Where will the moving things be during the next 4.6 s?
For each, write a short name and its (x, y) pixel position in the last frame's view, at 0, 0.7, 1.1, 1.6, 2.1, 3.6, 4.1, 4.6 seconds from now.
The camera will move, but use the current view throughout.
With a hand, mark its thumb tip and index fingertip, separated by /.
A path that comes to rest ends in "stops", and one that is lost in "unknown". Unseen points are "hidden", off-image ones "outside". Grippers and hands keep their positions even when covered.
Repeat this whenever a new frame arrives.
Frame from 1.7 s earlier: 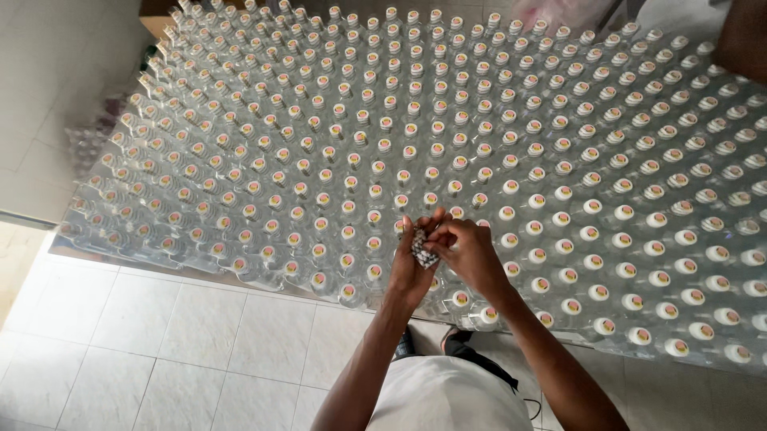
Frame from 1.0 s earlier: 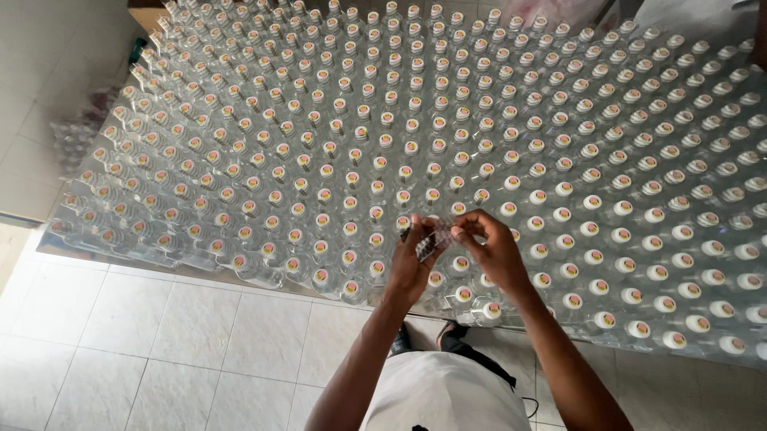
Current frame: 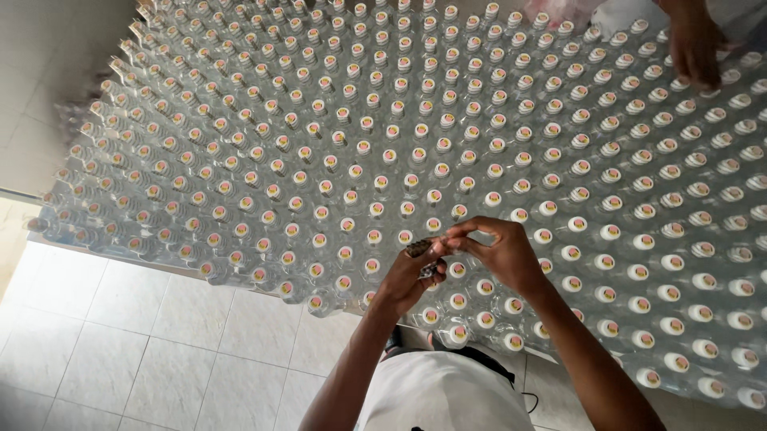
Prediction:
stack of patterned plastic cap seals: (422, 256) (406, 242) (410, 243) (404, 236) (404, 230) hidden (384, 246) (373, 275)
clear plastic cap seal: (446, 244) (433, 243) (431, 239) (431, 236) (438, 233) (430, 248) (430, 249) hidden
left hand: (441, 245)/(448, 245) (430, 243)/(429, 234) (421, 242)/(425, 237) (426, 241)/(429, 231) (428, 236)/(428, 225) (423, 258)/(427, 242) (412, 249)/(407, 236) (364, 250)/(382, 244)
right hand: (450, 244)/(450, 235) (437, 254)/(440, 249) (438, 245)/(436, 236) (437, 246)/(436, 242) (439, 249)/(449, 247) (435, 258)/(433, 245) (434, 263)/(427, 243) (412, 263)/(409, 249)

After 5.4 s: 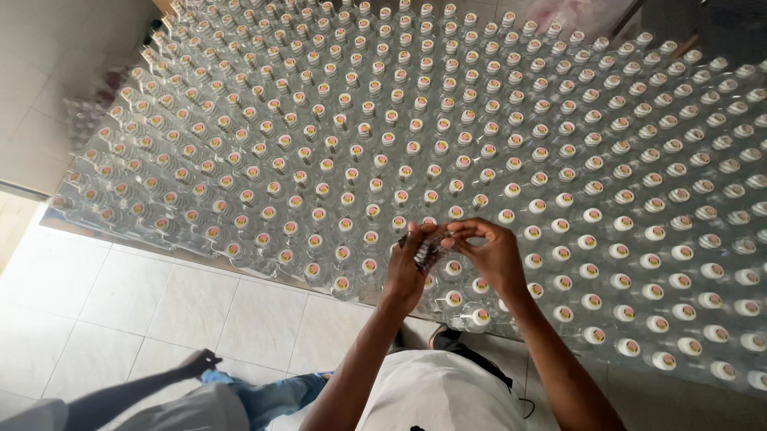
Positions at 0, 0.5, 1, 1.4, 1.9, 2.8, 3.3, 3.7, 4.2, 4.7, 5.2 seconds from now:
stack of patterned plastic cap seals: (422, 254) (445, 235) (435, 222) (409, 238) (403, 242) (391, 250) (400, 266) (405, 274) (423, 272) (449, 301) (438, 306)
clear plastic cap seal: (437, 241) (471, 232) (470, 225) (437, 240) (429, 244) hidden hidden hidden hidden hidden hidden
clear plastic cap seal: hidden hidden hidden hidden hidden hidden hidden (415, 264) (447, 268) (481, 307) (470, 307)
left hand: (415, 228)/(434, 229) (466, 231)/(466, 234) (463, 226)/(459, 225) (434, 241)/(430, 237) (423, 245)/(422, 243) (381, 222)/(402, 225) (386, 237)/(410, 233) (395, 243)/(421, 246) (428, 251)/(443, 264) (478, 306)/(477, 306) (468, 304)/(464, 304)
right hand: (443, 241)/(447, 228) (475, 233)/(478, 224) (478, 233)/(484, 228) (443, 239)/(449, 238) (436, 244)/(439, 241) (431, 246)/(431, 237) (405, 258)/(407, 251) (423, 264)/(421, 258) (456, 275)/(455, 266) (486, 311)/(486, 301) (481, 308)/(484, 306)

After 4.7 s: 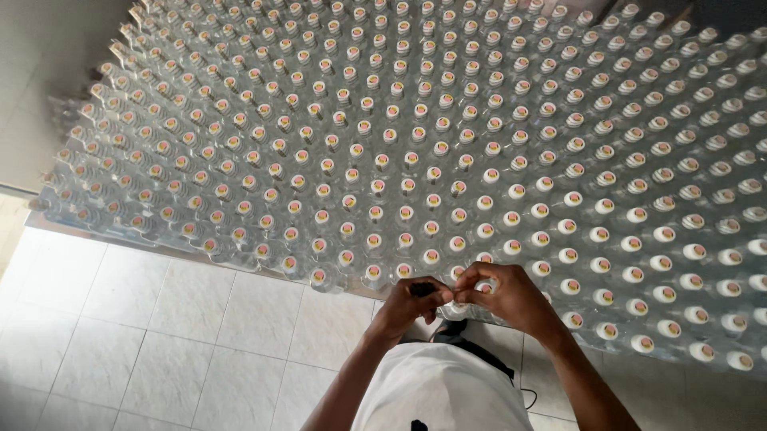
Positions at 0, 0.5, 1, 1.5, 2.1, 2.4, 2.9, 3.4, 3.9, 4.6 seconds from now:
stack of patterned plastic cap seals: (422, 290) (412, 295) (349, 283) (351, 289) (357, 292) (357, 292) (337, 291) (366, 274) (400, 263) (407, 255)
clear plastic cap seal: (453, 296) (442, 296) (375, 266) (372, 271) (373, 269) (373, 270) hidden hidden hidden hidden
clear plastic cap seal: hidden hidden hidden hidden hidden hidden hidden (371, 257) (424, 260) (437, 248)
left hand: (451, 294)/(450, 294) (441, 293)/(438, 292) (366, 268)/(365, 265) (365, 275)/(365, 270) (373, 282)/(367, 262) (374, 285)/(369, 265) (323, 263)/(343, 258) (345, 241)/(372, 236) (426, 263)/(425, 255) (431, 247)/(430, 243)
right hand: (457, 299)/(458, 290) (451, 297)/(454, 294) (382, 259)/(383, 257) (377, 270)/(379, 269) (381, 278)/(361, 257) (380, 278)/(360, 261) (360, 274)/(359, 264) (376, 262)/(379, 253) (426, 264)/(421, 255) (444, 253)/(448, 252)

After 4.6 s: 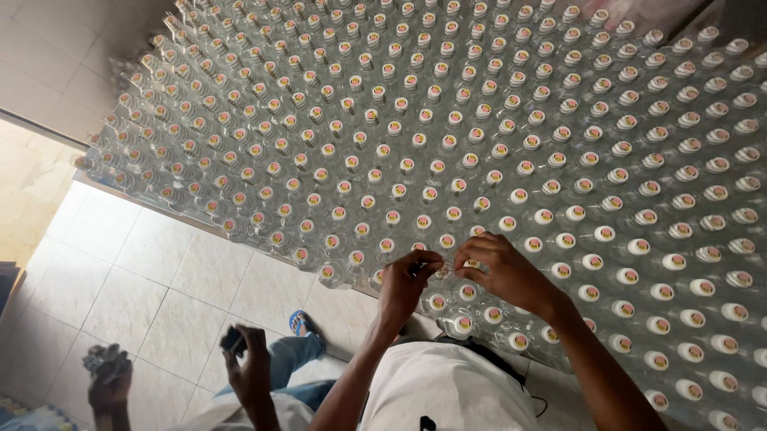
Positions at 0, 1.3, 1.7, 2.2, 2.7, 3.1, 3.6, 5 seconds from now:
stack of patterned plastic cap seals: (416, 268) (386, 279) (360, 296) (373, 298) (376, 297) (373, 300) (381, 309) hidden
clear plastic cap seal: hidden hidden hidden hidden hidden (392, 295) (407, 323) (409, 278)
left hand: (442, 264)/(442, 259) (413, 276)/(412, 269) (365, 269)/(377, 264) (366, 266)/(388, 258) (367, 264)/(390, 263) (386, 275)/(395, 290) (408, 319)/(408, 320) (407, 284)/(408, 277)
right hand: (454, 273)/(458, 273) (443, 280)/(439, 264) (443, 283)/(439, 263) (375, 287)/(381, 280) (385, 282)/(390, 276) (388, 296)/(390, 285) (407, 326)/(409, 324) (415, 289)/(419, 288)

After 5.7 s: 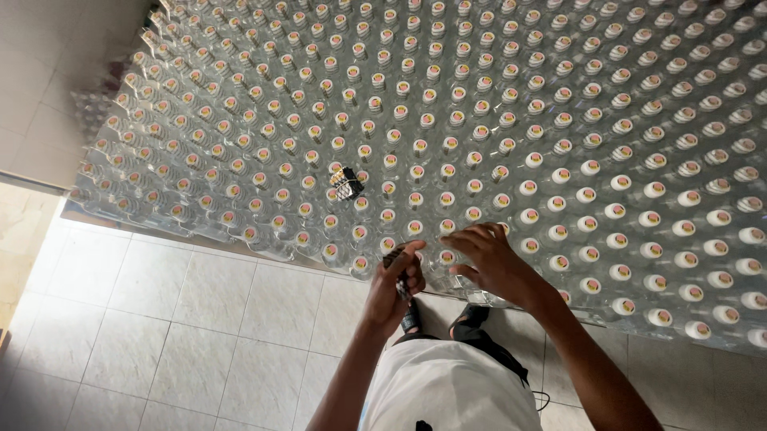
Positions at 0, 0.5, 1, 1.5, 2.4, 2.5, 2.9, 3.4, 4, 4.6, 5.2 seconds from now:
stack of patterned plastic cap seals: (399, 271) (468, 283) (558, 306) (524, 318) (448, 282) (448, 276) (452, 284) (451, 290) (444, 294) (455, 305) (595, 321)
clear plastic cap seal: hidden hidden hidden (586, 299) (485, 275) (477, 266) (475, 271) (475, 273) (472, 271) hidden hidden
left hand: (412, 249)/(425, 244) (467, 254)/(485, 249) (548, 276)/(566, 264) (522, 292)/(535, 290) (478, 272)/(473, 270) (473, 266)/(470, 265) (476, 275)/(471, 266) (470, 284)/(467, 267) (460, 289)/(463, 272) (453, 277)/(475, 273) (599, 288)/(628, 276)
right hand: (450, 267)/(444, 246) (473, 286)/(483, 267) (562, 293)/(568, 284) (589, 303)/(594, 286) (497, 277)/(498, 274) (484, 265)/(486, 263) (483, 273)/(484, 269) (477, 284)/(473, 266) (472, 282)/(469, 263) (479, 303)/(486, 290) (583, 301)/(584, 296)

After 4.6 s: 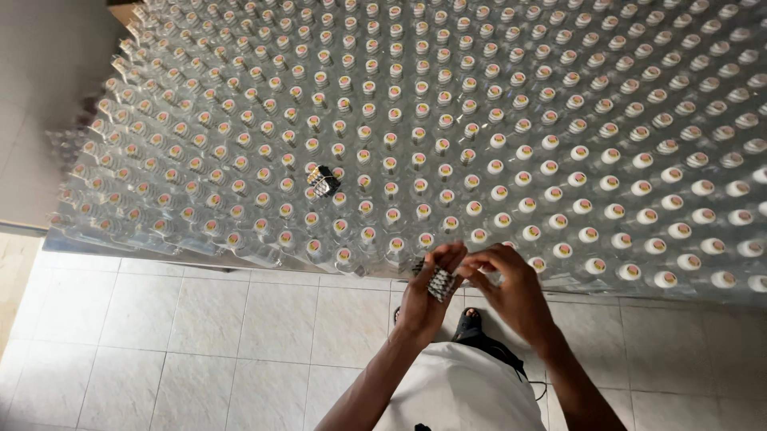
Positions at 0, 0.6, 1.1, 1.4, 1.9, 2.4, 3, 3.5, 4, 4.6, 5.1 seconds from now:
stack of patterned plastic cap seals: (436, 280) (564, 275) (604, 256) (576, 270) (477, 252) hidden hidden hidden hidden (458, 238) (501, 241)
clear plastic cap seal: hidden hidden (637, 237) (604, 249) (518, 242) (486, 222) (484, 230) (485, 231) (485, 233) (488, 230) hidden
left hand: (431, 254)/(452, 248) (563, 243)/(589, 231) (587, 222)/(612, 225) (584, 240)/(595, 254) (507, 239)/(499, 236) (477, 221)/(474, 224) (484, 235)/(479, 232) (481, 241)/(477, 236) (467, 231)/(459, 228) (451, 212)/(465, 200) (500, 213)/(513, 198)
right hand: (457, 274)/(462, 261) (552, 260)/(553, 256) (641, 245)/(642, 242) (612, 250)/(614, 241) (536, 241)/(542, 234) (492, 218)/(495, 214) (496, 230)/(498, 224) (492, 241)/(490, 228) (490, 243)/(485, 232) (492, 243)/(482, 221) (502, 226)/(502, 224)

